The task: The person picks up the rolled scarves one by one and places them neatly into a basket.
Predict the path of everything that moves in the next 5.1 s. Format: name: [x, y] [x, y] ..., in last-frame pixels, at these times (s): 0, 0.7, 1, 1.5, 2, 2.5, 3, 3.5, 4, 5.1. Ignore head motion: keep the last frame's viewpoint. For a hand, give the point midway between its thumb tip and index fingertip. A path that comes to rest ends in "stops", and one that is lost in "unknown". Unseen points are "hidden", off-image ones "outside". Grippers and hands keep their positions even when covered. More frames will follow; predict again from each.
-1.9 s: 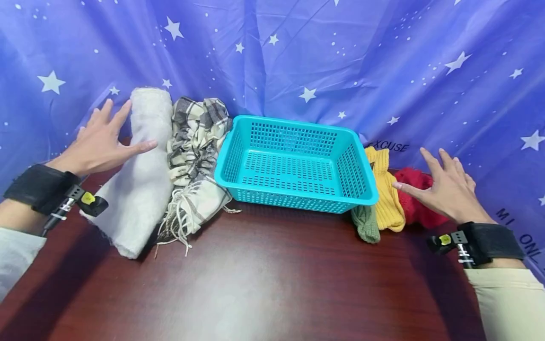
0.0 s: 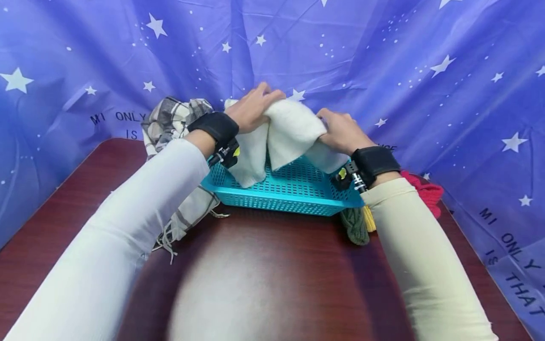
white rolled scarf: [279, 134] [275, 154] stops
left hand: [285, 108] [266, 139] [259, 128] [239, 147] [247, 161] unknown
right hand: [324, 128] [305, 150] [320, 140] [347, 154] [334, 172] unknown

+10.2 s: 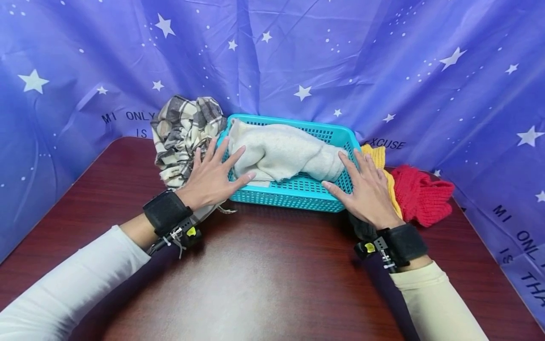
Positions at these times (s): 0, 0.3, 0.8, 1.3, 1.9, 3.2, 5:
gray and white plaid scarf: [184, 153] [184, 153] [184, 153] [184, 153] [184, 153] [184, 153] [208, 58]

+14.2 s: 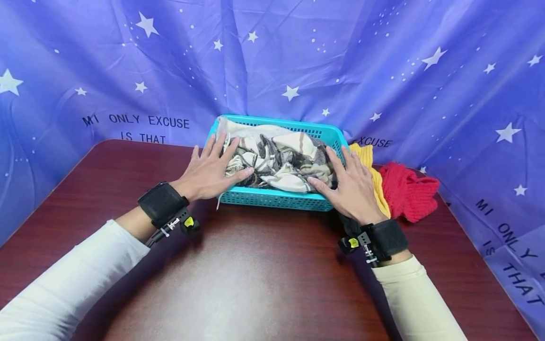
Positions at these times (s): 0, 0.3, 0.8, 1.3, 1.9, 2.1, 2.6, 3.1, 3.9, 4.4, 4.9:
red knitted scarf: [408, 191] [408, 191] [408, 191] [408, 191] [408, 191] [408, 191] [408, 191] [408, 191] [408, 191] [408, 191] [425, 128]

